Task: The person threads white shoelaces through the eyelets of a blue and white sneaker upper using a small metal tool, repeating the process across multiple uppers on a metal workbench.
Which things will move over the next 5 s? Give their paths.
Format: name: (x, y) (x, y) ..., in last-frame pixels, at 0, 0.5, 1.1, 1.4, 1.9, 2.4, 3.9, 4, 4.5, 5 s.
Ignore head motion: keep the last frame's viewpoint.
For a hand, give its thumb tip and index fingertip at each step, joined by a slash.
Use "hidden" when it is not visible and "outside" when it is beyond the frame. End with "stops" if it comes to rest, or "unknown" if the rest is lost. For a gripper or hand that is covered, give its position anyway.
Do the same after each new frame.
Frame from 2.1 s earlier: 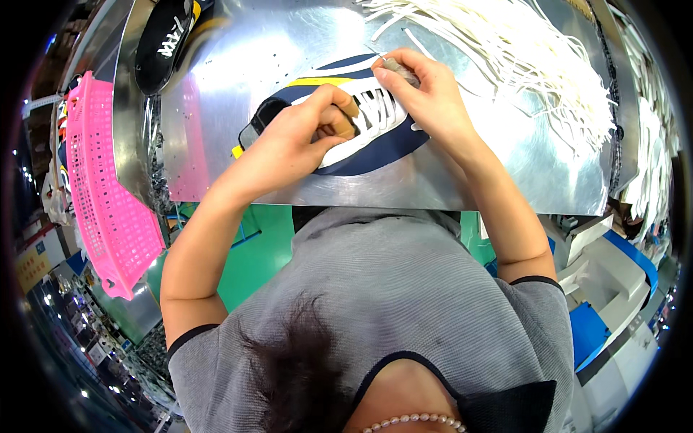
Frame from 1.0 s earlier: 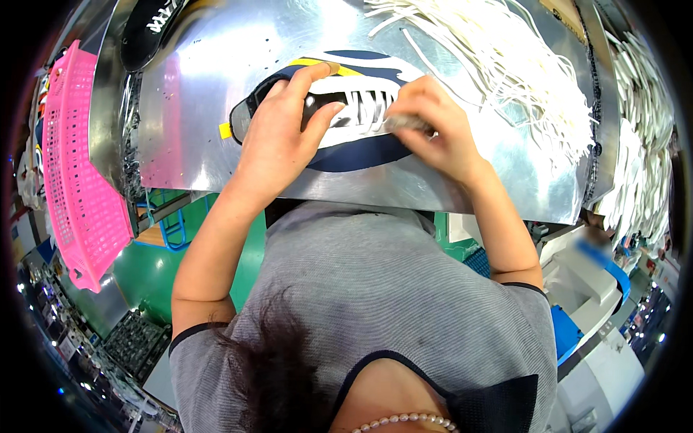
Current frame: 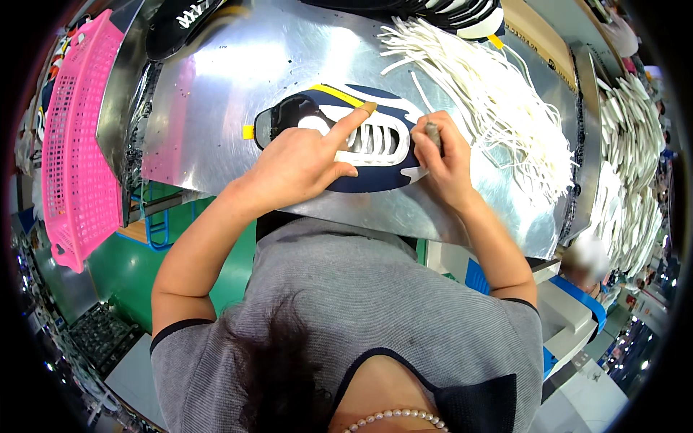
blue and white sneaker upper: (346, 139) (352, 174) (367, 173) (377, 190) (341, 150) (337, 148) (359, 164) (376, 149) (378, 145) (370, 146)
small metal lacing tool: (432, 132) hidden hidden hidden (448, 163) (386, 142) (439, 137) (447, 138) (448, 155) (437, 158)
white shoelace: (374, 141) (361, 185) (380, 193) (372, 226) (358, 157) (356, 157) (366, 176) (367, 162) (375, 166) (368, 171)
left hand: (346, 172)/(363, 107) (322, 211)/(352, 136) (345, 180)/(384, 146) (349, 195)/(391, 163) (337, 148)/(363, 113) (335, 145)/(363, 114) (341, 151)/(380, 121) (343, 140)/(373, 112) (365, 188)/(362, 180) (362, 196)/(355, 185)
right hand: (415, 139)/(417, 132) (409, 182)/(393, 158) (436, 182)/(414, 162) (442, 183)/(418, 165) (423, 151)/(421, 145) (376, 148)/(382, 139) (423, 145)/(432, 140) (419, 144)/(433, 141) (423, 156)/(434, 155) (416, 161)/(424, 160)

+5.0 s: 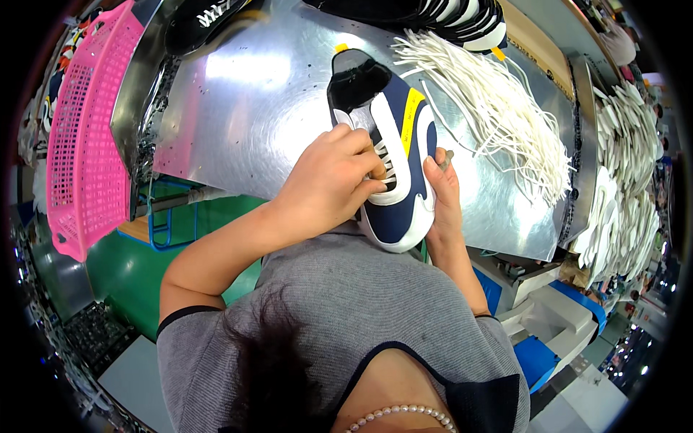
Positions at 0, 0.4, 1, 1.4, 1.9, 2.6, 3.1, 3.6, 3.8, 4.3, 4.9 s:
blue and white sneaker upper: (386, 146) (385, 153) (383, 147) (381, 150) (407, 156) (401, 153) (399, 161) (392, 157) (398, 149) (194, 21) outside
small metal lacing tool: (446, 159) (452, 163) (481, 179) (398, 190) (471, 181) (453, 161) (462, 164) (446, 146) (451, 150) (427, 133) (460, 82)
white shoelace: (384, 168) (386, 183) (387, 175) (374, 180) (383, 190) (377, 179) (377, 183) (384, 176) (401, 171) (326, 87) outside
left hand: (378, 192)/(372, 181) (350, 211)/(345, 201) (352, 159)/(363, 138) (353, 166)/(366, 144) (365, 174)/(389, 158) (390, 163)/(395, 141) (373, 185)/(362, 170) (374, 168)/(372, 151) (349, 129)/(345, 106) (200, 73)/(207, 44) outside
right hand: (427, 161)/(434, 161) (433, 169)/(423, 150) (445, 169)/(459, 160) (411, 190)/(402, 170) (449, 197)/(453, 179) (441, 158)/(424, 146) (444, 162)/(433, 150) (440, 151)/(417, 139) (447, 152)/(419, 140) (406, 129)/(399, 126) (454, 82)/(456, 72)

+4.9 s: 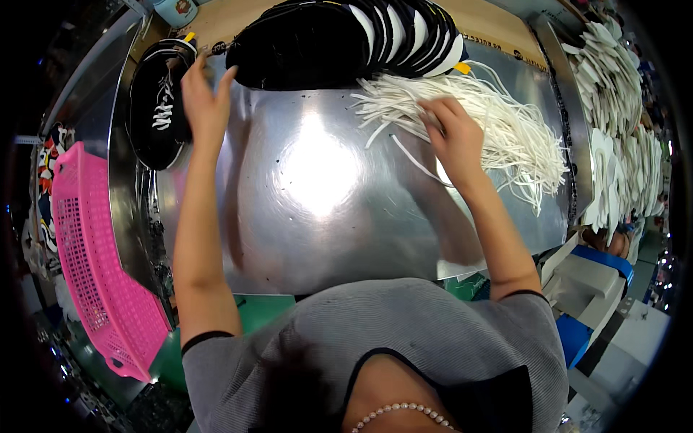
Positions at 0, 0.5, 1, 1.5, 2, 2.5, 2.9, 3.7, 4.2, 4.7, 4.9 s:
blue and white sneaker upper: (298, 45) (262, 195) (290, 223) (305, 207) (294, 219) (279, 233) (288, 209) (286, 189) (276, 163) (306, 222) (304, 219)
small metal lacing tool: (432, 119) (474, 108) (357, 198) (373, 207) (362, 221) (371, 195) (377, 179) (373, 191) (446, 296) (359, 181) (360, 176)
white shoelace: hidden (434, 159) (379, 261) (369, 255) (379, 261) (393, 248) (365, 245) (351, 221) (359, 226) stops
left hand: (228, 73)/(206, 61) (333, 225)/(338, 207) (274, 200)/(265, 212) (319, 210)/(340, 200) (325, 216)/(327, 203) (325, 229)/(328, 207) (314, 216)/(304, 190) (316, 219)/(312, 209) (281, 192)/(272, 176) (329, 225)/(320, 210) (337, 213)/(326, 210)
right hand: (426, 121)/(424, 109) (456, 119)/(444, 122) (331, 209)/(327, 210) (347, 217)/(345, 224) (360, 226)/(357, 216) (342, 217)/(337, 196) (350, 198)/(360, 164) (346, 205)/(348, 211) (429, 297)/(427, 290) (336, 195)/(332, 183) (337, 186)/(339, 175)

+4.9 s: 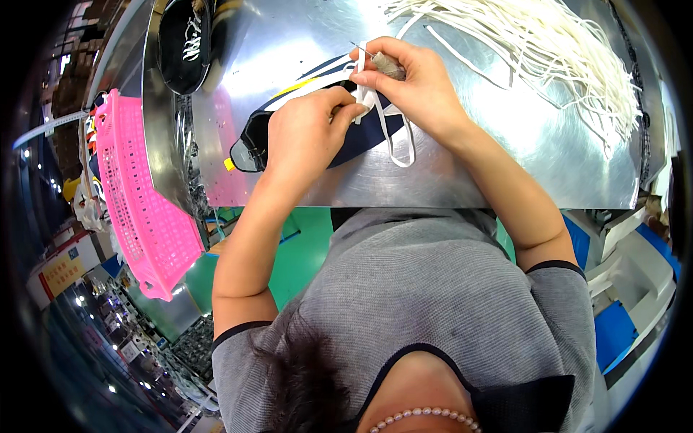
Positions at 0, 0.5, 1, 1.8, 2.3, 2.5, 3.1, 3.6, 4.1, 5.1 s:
blue and white sneaker upper: (319, 114) (324, 112) (332, 124) (307, 125) (330, 123) (345, 115) (413, 105) (405, 99) (391, 100) (391, 98)
small metal lacing tool: (387, 65) (398, 117) (377, 110) (431, 74) (445, 86) (461, 83) (524, 100) (546, 93) (470, 86) (456, 97)
white shoelace: (384, 124) (387, 125) (368, 86) (378, 161) (382, 156) (349, 120) (284, 111) (445, 135) (441, 122) (446, 127)
left hand: (361, 109)/(350, 107) (357, 99)/(344, 102) (363, 130)/(368, 116) (362, 129)/(361, 131) (345, 108)/(344, 105) (250, 101)/(248, 96) (136, 155)/(133, 160) (402, 103)/(404, 92) (401, 91)/(399, 100) (418, 94)/(417, 98)
right hand: (358, 76)/(362, 66) (388, 121)/(396, 120) (379, 120)/(391, 108) (390, 99)/(419, 73) (409, 98)/(432, 85) (428, 83)/(449, 74) (496, 97)/(511, 97) (511, 84)/(512, 82) (438, 88)/(444, 69) (447, 101)/(448, 82)

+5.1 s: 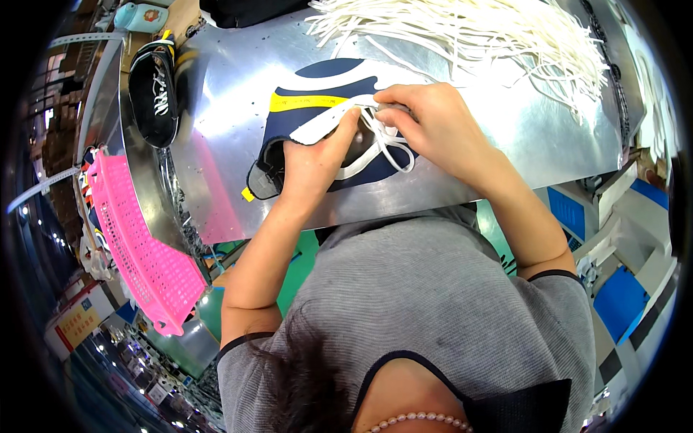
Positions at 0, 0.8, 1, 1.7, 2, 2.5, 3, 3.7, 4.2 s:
blue and white sneaker upper: (330, 124) (334, 128) (342, 134) (327, 134) (324, 129) (318, 131) (321, 148) (324, 155) (324, 154)
small metal lacing tool: (392, 107) (369, 85) (371, 96) (381, 136) (385, 154) hidden hidden (353, 108) (367, 137)
white shoelace: (388, 139) (377, 134) (357, 123) (357, 125) (352, 116) (338, 119) (349, 167) (370, 158) (366, 163)
left hand: (356, 114)/(356, 117) (349, 117)/(343, 104) (255, 176)/(272, 154) (347, 152)/(328, 145) (345, 150)/(326, 141) (354, 159)/(341, 152) (352, 179)/(343, 182) (341, 144)/(302, 118) (333, 143)/(306, 126)
right hand: (384, 114)/(382, 94) (361, 89)/(363, 72) (362, 85)/(371, 67) (383, 127)/(384, 107) (377, 160)/(383, 146) (356, 145)/(363, 135) (345, 163)/(337, 149) (335, 127)/(337, 123) (363, 143)/(368, 128)

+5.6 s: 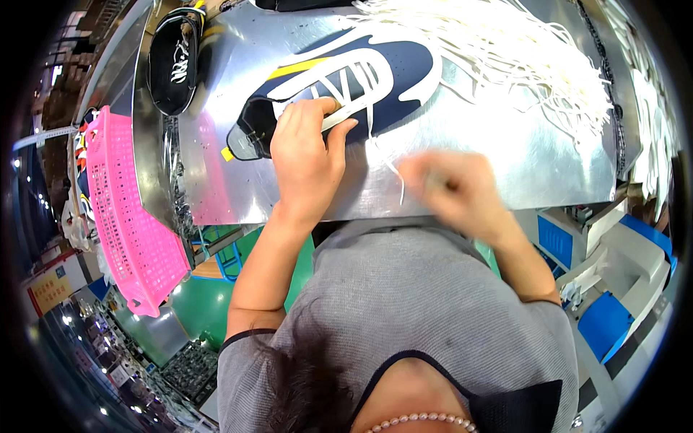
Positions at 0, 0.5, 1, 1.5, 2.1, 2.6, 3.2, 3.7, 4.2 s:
blue and white sneaker upper: (336, 92) (342, 111) (342, 114) (346, 113) (346, 119) (331, 122) (347, 136) (338, 139) (341, 137)
small metal lacing tool: (435, 180) (419, 152) (406, 86) (418, 132) hidden hidden (422, 66) (381, 99) (381, 123)
white shoelace: (363, 97) (376, 111) (377, 103) (381, 102) (379, 103) (357, 141) (377, 130) (373, 138) (371, 142)
left hand: (349, 121)/(335, 110) (358, 135)/(356, 109) (365, 140)/(356, 113) (372, 127)/(354, 118) (380, 149)/(370, 138) (354, 157)/(354, 151) (361, 154)/(347, 121) (361, 126)/(331, 101) (351, 132)/(332, 105)
right hand: (404, 188)/(404, 179) (392, 166)/(394, 159) (380, 94)/(381, 85) (405, 129)/(415, 116) (385, 135)/(392, 130) (377, 141)/(368, 131) (393, 70)/(385, 65) (363, 111)/(364, 101) (377, 132)/(383, 121)

